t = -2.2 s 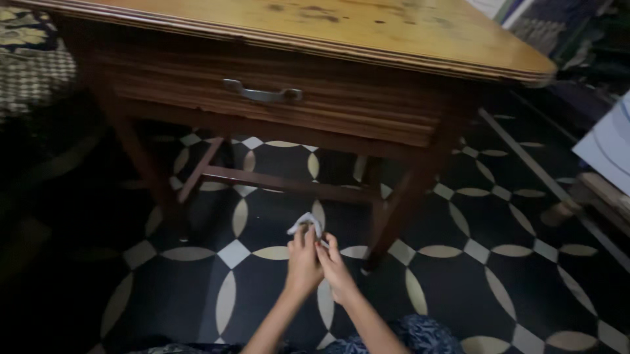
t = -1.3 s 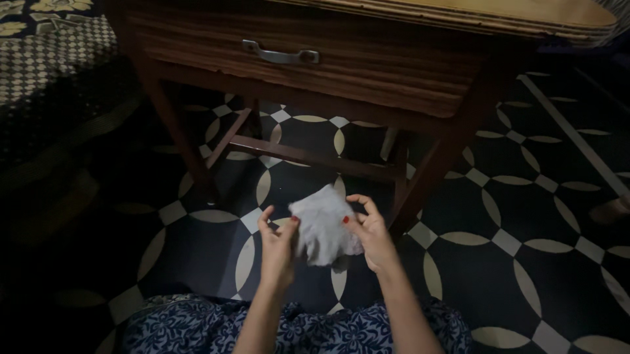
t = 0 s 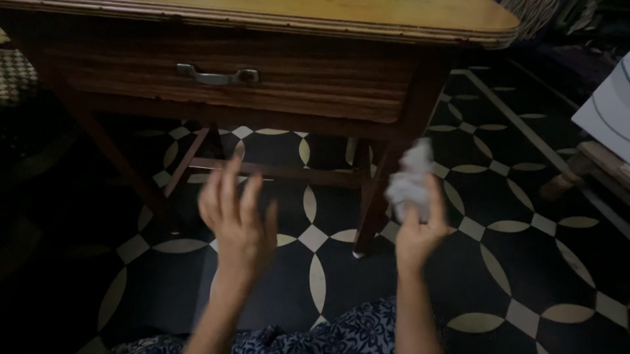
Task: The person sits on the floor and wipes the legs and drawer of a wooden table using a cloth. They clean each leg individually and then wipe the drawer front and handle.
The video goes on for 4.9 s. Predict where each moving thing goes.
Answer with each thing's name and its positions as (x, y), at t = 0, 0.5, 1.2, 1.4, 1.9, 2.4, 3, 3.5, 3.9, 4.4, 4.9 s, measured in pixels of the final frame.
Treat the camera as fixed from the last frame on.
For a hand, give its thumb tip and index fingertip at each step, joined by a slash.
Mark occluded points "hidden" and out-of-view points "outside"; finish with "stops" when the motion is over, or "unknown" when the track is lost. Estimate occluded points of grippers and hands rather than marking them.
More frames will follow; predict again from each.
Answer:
light gray cloth: (411, 184) (397, 174) (349, 138) (310, 133) (433, 117) (406, 161) (405, 200) (378, 225) (397, 202) (376, 237) (399, 205)
left hand: (273, 204)/(258, 176) (263, 40)/outside (247, 37)/outside (246, 39)/outside (234, 43)/outside (241, 81)/(241, 33) (396, 183)/(370, 152) (418, 163)/(405, 150) (423, 166)/(408, 154) (425, 167)/(411, 150) (422, 168)/(406, 154)
right hand: (406, 203)/(417, 177) (392, 193)/(383, 175) (344, 146)/(336, 133) (302, 144)/(294, 132) (428, 129)/(424, 115) (400, 172)/(397, 161) (373, 203)/(384, 201) (357, 223)/(388, 224) (396, 208)/(407, 196) (373, 240)/(392, 228) (388, 209)/(394, 199)

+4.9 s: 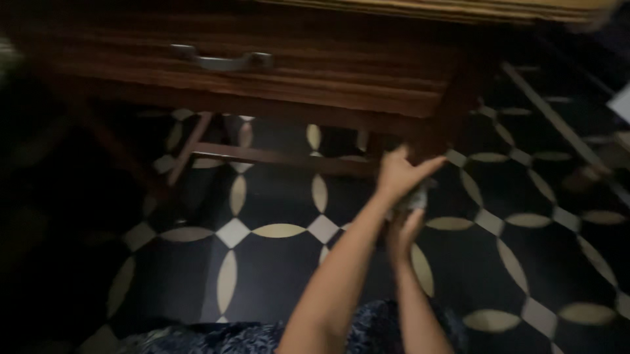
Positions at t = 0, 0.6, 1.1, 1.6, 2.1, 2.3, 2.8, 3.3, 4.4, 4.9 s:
light gray cloth: (413, 199) (390, 223) (414, 207) (387, 244) (420, 196) (415, 200) (385, 241) (387, 225) (399, 207) (389, 217)
left hand: (442, 162)/(424, 145) (438, 159)/(419, 143) (444, 163)/(426, 148) (445, 161)/(427, 142) (438, 158)/(420, 142) (437, 159)/(417, 142) (436, 158)/(422, 146) (434, 157)/(421, 142) (436, 158)/(423, 146) (430, 155)/(419, 145)
right hand: (402, 203)/(408, 192) (382, 222)/(394, 215) (400, 210)/(412, 199) (400, 228)/(392, 220) (410, 204)/(423, 195) (393, 208)/(412, 201) (378, 235)/(391, 235) (384, 214)/(393, 213) (397, 204)/(412, 198) (405, 207)/(407, 199)

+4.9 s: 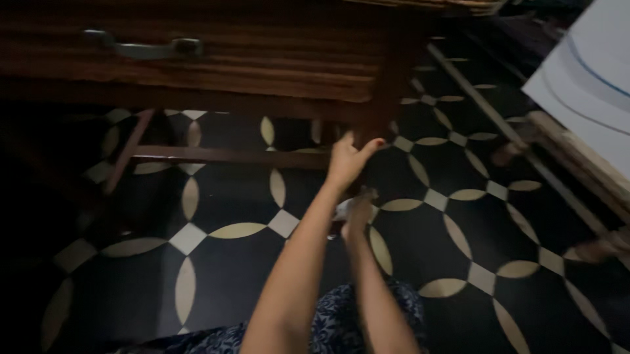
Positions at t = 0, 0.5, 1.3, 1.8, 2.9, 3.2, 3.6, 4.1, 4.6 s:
light gray cloth: (350, 206) (375, 194) (372, 190) (359, 206) (373, 193) (354, 212) (349, 233) (374, 189) (367, 194)
right hand: (364, 194)/(367, 186) (354, 191)/(363, 174) (353, 192)/(362, 181) (364, 200)/(359, 197) (354, 193)/(355, 192) (343, 205)/(351, 204) (343, 216)/(347, 219) (365, 197)/(373, 190) (340, 190)/(364, 190)

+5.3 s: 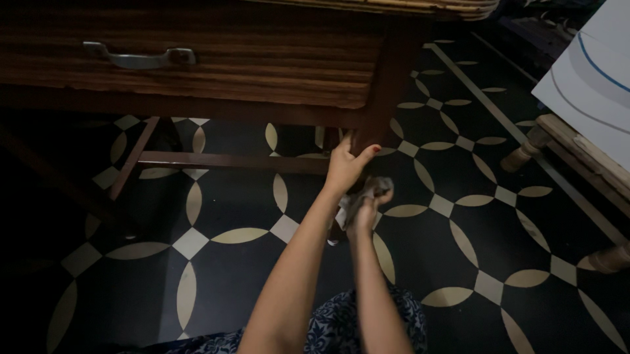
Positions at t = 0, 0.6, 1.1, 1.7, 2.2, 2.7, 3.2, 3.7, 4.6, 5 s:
light gray cloth: (364, 198) (393, 197) (372, 179) (364, 186) (353, 195) (343, 219) (352, 200) (349, 216) (365, 187) (346, 199)
left hand: (378, 149)/(371, 138) (380, 149)/(367, 130) (380, 149)/(371, 133) (381, 150)/(369, 133) (376, 147)/(365, 132) (374, 148)/(361, 129) (376, 150)/(364, 133) (378, 147)/(368, 133) (377, 150)/(367, 133) (321, 211)/(319, 197)
right hand: (371, 193)/(375, 187) (408, 200)/(412, 190) (368, 185)/(383, 174) (352, 184)/(379, 169) (352, 191)/(370, 176) (338, 207)/(351, 216) (337, 197)/(365, 194) (346, 213)/(358, 211) (348, 189)/(372, 179) (325, 198)/(347, 190)

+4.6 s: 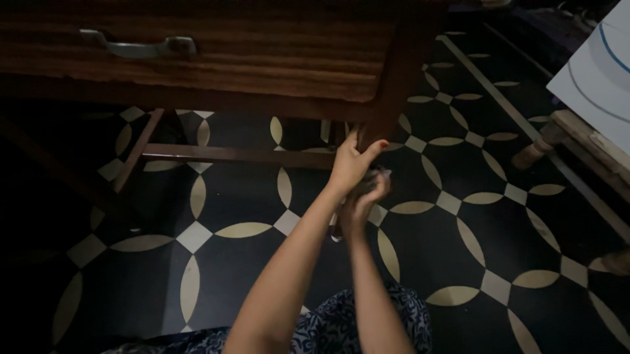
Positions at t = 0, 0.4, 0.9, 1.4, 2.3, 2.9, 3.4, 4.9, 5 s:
light gray cloth: (370, 181) (351, 192) (352, 186) (312, 152) (75, 59) outside (64, 141) (22, 23) (66, 40)
left hand: (383, 143)/(374, 125) (326, 204)/(323, 189) (202, 257)/(195, 245) (128, 218)/(120, 202) (92, 215)/(82, 204) (73, 220)/(70, 212) (39, 226)/(36, 219) (106, 230)/(106, 223) (127, 235)/(126, 228)
right hand: (353, 182)/(377, 173) (330, 191)/(352, 183) (346, 193)/(364, 172) (308, 156)/(299, 160) (98, 74)/(37, 85) outside (74, 158)/(49, 156) (42, 39)/(27, 29) (84, 52)/(70, 42)

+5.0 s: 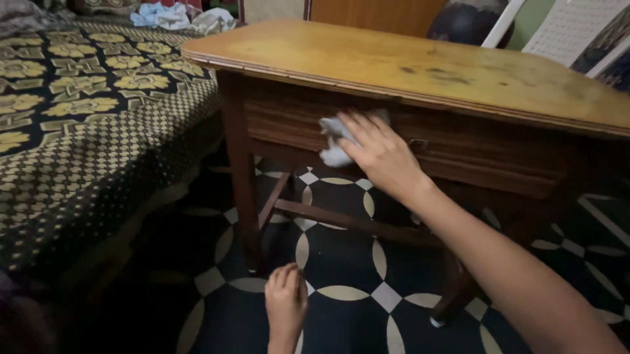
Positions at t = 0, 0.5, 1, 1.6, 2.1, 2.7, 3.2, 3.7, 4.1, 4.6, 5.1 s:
light gray cloth: (345, 136) (501, 139) (475, 146) (366, 124) (470, 147) (365, 152) (505, 164) (467, 138) (365, 118) (491, 139) (511, 180)
left hand: (300, 278)/(299, 272) (348, 254)/(350, 236) (371, 69)/(354, 60) (352, 71)/(341, 60) (350, 68)/(343, 55) (351, 75)/(342, 60) (345, 75)/(336, 62) (350, 74)/(341, 61) (345, 76)/(338, 59) (341, 74)/(334, 63) (340, 77)/(334, 64)
right hand: (354, 144)/(346, 137) (498, 155)/(491, 143) (485, 156)/(471, 139) (378, 138)/(368, 124) (467, 164)/(463, 159) (372, 177)/(357, 169) (503, 172)/(502, 165) (484, 146)/(473, 129) (374, 127)/(361, 114) (501, 140)/(499, 128) (517, 189)/(512, 172)

